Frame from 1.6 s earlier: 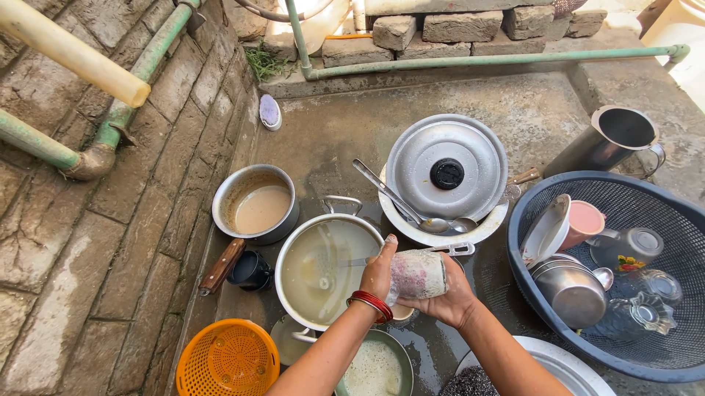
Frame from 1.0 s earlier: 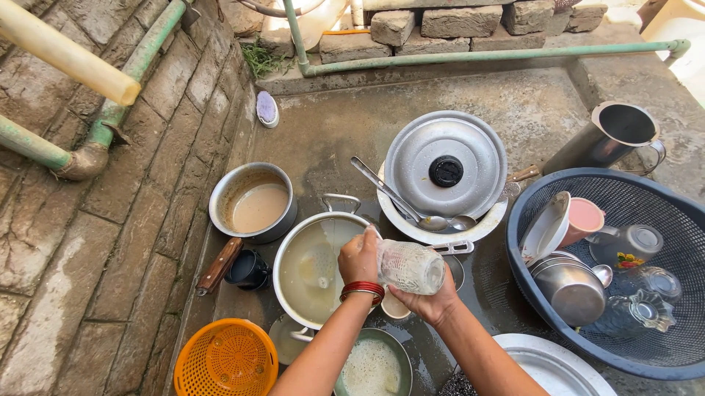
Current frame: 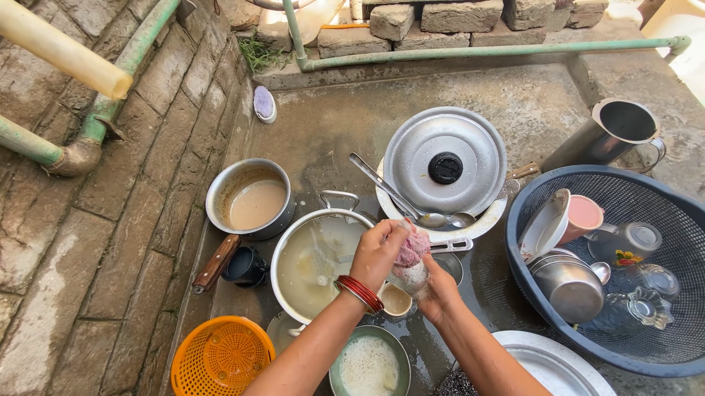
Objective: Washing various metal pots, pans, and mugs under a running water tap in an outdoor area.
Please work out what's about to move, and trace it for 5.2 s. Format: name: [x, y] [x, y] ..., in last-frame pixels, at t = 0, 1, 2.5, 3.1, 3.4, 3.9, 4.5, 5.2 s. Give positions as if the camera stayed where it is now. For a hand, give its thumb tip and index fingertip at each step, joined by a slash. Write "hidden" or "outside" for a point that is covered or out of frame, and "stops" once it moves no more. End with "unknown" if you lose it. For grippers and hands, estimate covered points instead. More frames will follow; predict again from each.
clear drinking glass: [411, 275] hidden [387, 256] [392, 223] [394, 219] [390, 245] [417, 244] [412, 250]
pink scrubbing cloth: [412, 245] [402, 230] [362, 235] [389, 243] [391, 247] [357, 253] [379, 277] [372, 264]
left hand: [401, 223]/[413, 231] [413, 250]/[414, 240] [365, 222]/[398, 225] [398, 240]/[360, 220] [377, 228]/[356, 208] [350, 218]/[367, 216] [381, 254]/[387, 248] [377, 245]/[381, 232]
right hand: [427, 254]/[408, 252] [424, 236]/[407, 241] [409, 228]/[388, 230] [414, 238]/[399, 230] [409, 232]/[395, 225] [398, 252]/[386, 248] [421, 247]/[416, 243] [439, 243]/[423, 241]

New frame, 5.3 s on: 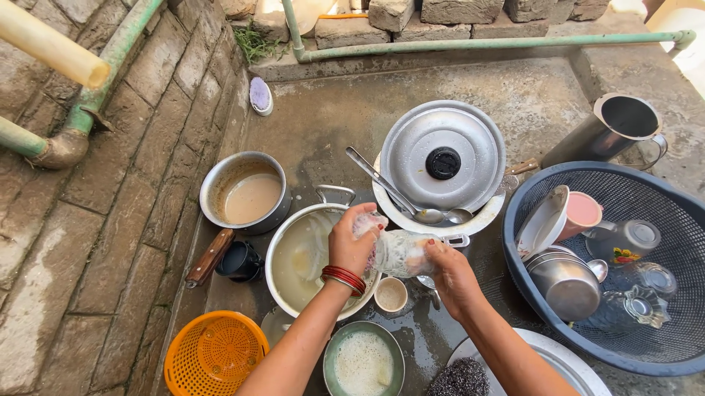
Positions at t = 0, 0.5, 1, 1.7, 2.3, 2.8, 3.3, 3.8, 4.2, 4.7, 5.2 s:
clear drinking glass: [407, 253] [415, 297] [421, 314] [422, 301] [411, 297] [423, 317] stops
pink scrubbing cloth: [371, 233] [367, 269] [350, 271] [265, 255] [247, 269] [234, 279] [354, 286] [407, 272] [404, 269] [401, 266] [398, 264]
dark ceramic mug: [237, 260] [237, 260] [237, 260] [234, 259] [233, 258] [242, 253] [372, 251] [416, 288] [417, 273] [408, 268] [423, 279]
left hand: [376, 228]/[373, 210] [370, 247]/[369, 236] [354, 248]/[356, 238] [257, 225]/[259, 219] [251, 269]/[243, 271] [229, 251]/[236, 259] [360, 245]/[367, 249] [413, 234]/[397, 239] [434, 311]/[424, 261] [430, 272]/[409, 263] [411, 297]/[422, 287]
right hand: [429, 244]/[414, 243] [410, 305]/[418, 292] [431, 338]/[427, 335] [422, 326]/[424, 324] [408, 310]/[414, 305] [406, 294]/[408, 289] [401, 235]/[366, 244] [423, 253]/[398, 255] [431, 251]/[416, 256] [420, 245]/[404, 244] [422, 248]/[405, 261]

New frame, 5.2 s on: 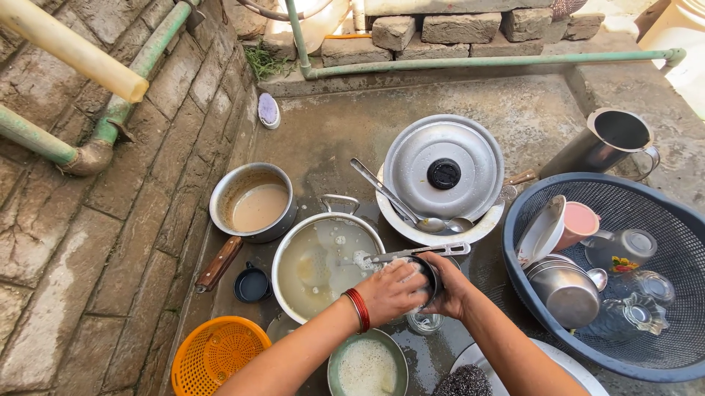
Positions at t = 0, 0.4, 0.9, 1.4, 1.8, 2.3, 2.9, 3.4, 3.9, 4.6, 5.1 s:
pink scrubbing cloth: [399, 268] [407, 278] [418, 290] [423, 286] [410, 276] [395, 264] [379, 251] [407, 262] [396, 258] [378, 238] [412, 258]
dark ceramic mug: [422, 279] [417, 276] [417, 273] [427, 283] [422, 272] [422, 280] [405, 285] [407, 296] [395, 302] [397, 284] [413, 293]
left hand: [411, 301]/[422, 291] [426, 309]/[428, 279] [435, 301]/[426, 273] [417, 308]/[431, 297] [423, 307]/[427, 274] [414, 253]/[421, 255] [374, 240]/[377, 234] [415, 264]/[414, 246] [396, 238]/[388, 240] [373, 221]/[379, 214] [417, 253]/[414, 237]
right hand: [422, 254]/[406, 267] [420, 249]/[411, 256] [424, 246]/[411, 246] [432, 250]/[416, 258] [439, 246]/[419, 250] [436, 253]/[410, 264] [423, 255]/[410, 262] [422, 269]/[407, 275] [406, 270]/[399, 290] [419, 259]/[405, 277] [424, 257]/[406, 257]

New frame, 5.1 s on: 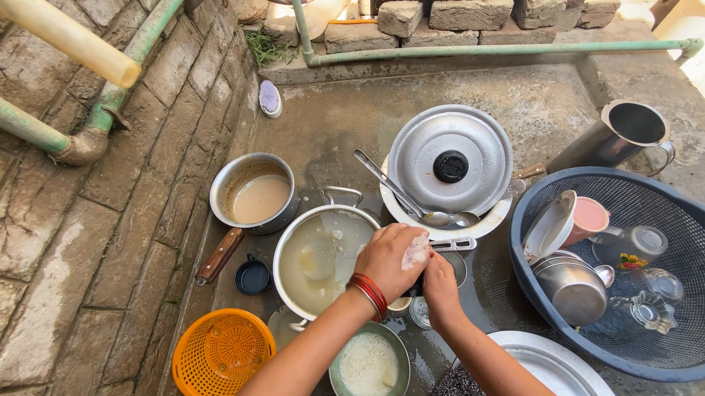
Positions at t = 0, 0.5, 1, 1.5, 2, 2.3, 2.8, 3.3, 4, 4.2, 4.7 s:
pink scrubbing cloth: [416, 252] [419, 254] [444, 244] [440, 239] [412, 215] [410, 219] [421, 253] [424, 258] [438, 245] [429, 260] [417, 264]
dark ceramic mug: [416, 287] [412, 300] [420, 255] [428, 209] [433, 245] [422, 259] [442, 252] [442, 252] [450, 248] [448, 250] [443, 255]
left hand: [422, 247]/[419, 231] [422, 255]/[417, 245] [442, 256]/[454, 236] [429, 262]/[446, 231] [399, 228]/[412, 201] [406, 223]/[420, 210] [420, 258]/[425, 237] [417, 260]/[424, 245] [431, 247]/[438, 236] [422, 261]/[431, 251] [418, 270]/[425, 257]
right hand: [428, 250]/[409, 250] [422, 257]/[405, 263] [432, 228]/[421, 228] [445, 221]/[437, 216] [441, 219]/[426, 217] [427, 228]/[414, 233] [460, 232]/[447, 230] [461, 232]/[449, 233] [462, 228]/[452, 227] stops

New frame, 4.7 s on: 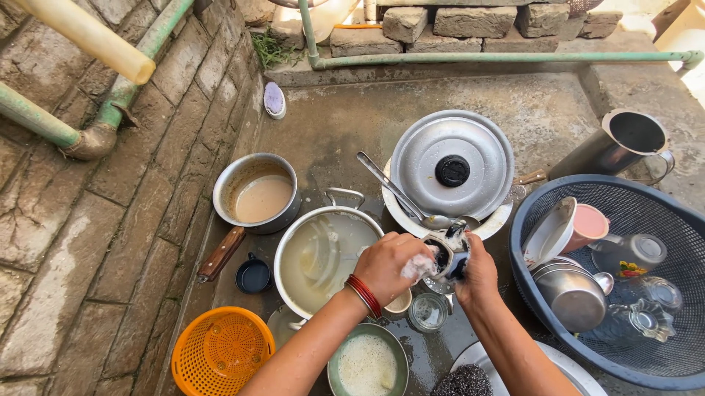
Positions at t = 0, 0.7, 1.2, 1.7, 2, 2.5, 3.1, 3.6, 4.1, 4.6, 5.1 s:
pink scrubbing cloth: [420, 265] [409, 243] [425, 265] [412, 263] [408, 257] [404, 250] [419, 264] [394, 264] [377, 264] [366, 263] [352, 259]
dark ceramic mug: [445, 257] [440, 275] [444, 278] [437, 286] [419, 299] [424, 289] [438, 284] [426, 275] [406, 277] [402, 280] [417, 267]
left hand: [421, 271]/[428, 258] [417, 248]/[420, 223] [425, 277]/[437, 240] [419, 262]/[431, 243] [422, 264]/[422, 247] [416, 256]/[415, 240] [416, 260]/[416, 239] [393, 252]/[399, 242] [374, 249]/[380, 239] [363, 250]/[368, 240] [349, 245]/[354, 237]
right hand: [468, 232]/[456, 233] [457, 236]/[438, 235] [456, 239]/[446, 242] [450, 238]/[428, 250] [437, 239]/[415, 261] [438, 234]/[422, 244] [442, 247]/[430, 258] [425, 287]/[429, 281] [410, 304]/[405, 294] [413, 305]/[409, 303] [428, 292]/[427, 292]

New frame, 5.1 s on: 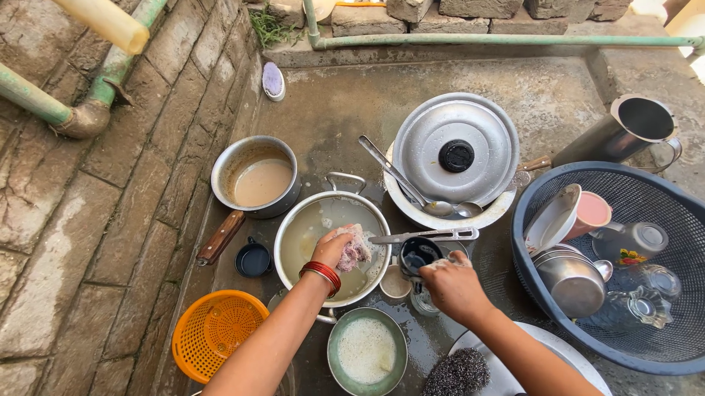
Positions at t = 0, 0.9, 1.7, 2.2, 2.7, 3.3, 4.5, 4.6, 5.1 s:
pink scrubbing cloth: [352, 249] [275, 251] [266, 258] [261, 262] [368, 251] [426, 249] [420, 292] [404, 261] [420, 279]
dark ceramic mug: [420, 257] [446, 255] [434, 253] [465, 260] stops
dark ceramic mug: [253, 260] hidden [243, 255] [255, 243] [383, 223] [444, 263] [431, 265] [439, 273] [438, 280]
left hand: [349, 234]/[354, 226] [270, 232]/[267, 227] [253, 266]/[254, 264] [250, 253]/[258, 246] [360, 231]/[367, 224] [435, 236]/[421, 231] [424, 301]/[422, 281] [422, 295]/[425, 289] [450, 284]/[446, 281]
right hand: [429, 282]/[429, 282] [457, 277]/[455, 265] [440, 254]/[441, 244] [433, 244]/[433, 238] [424, 217]/[388, 234] [439, 230]/[417, 239] [432, 234]/[417, 250] [429, 240]/[418, 256] [428, 246]/[417, 250]

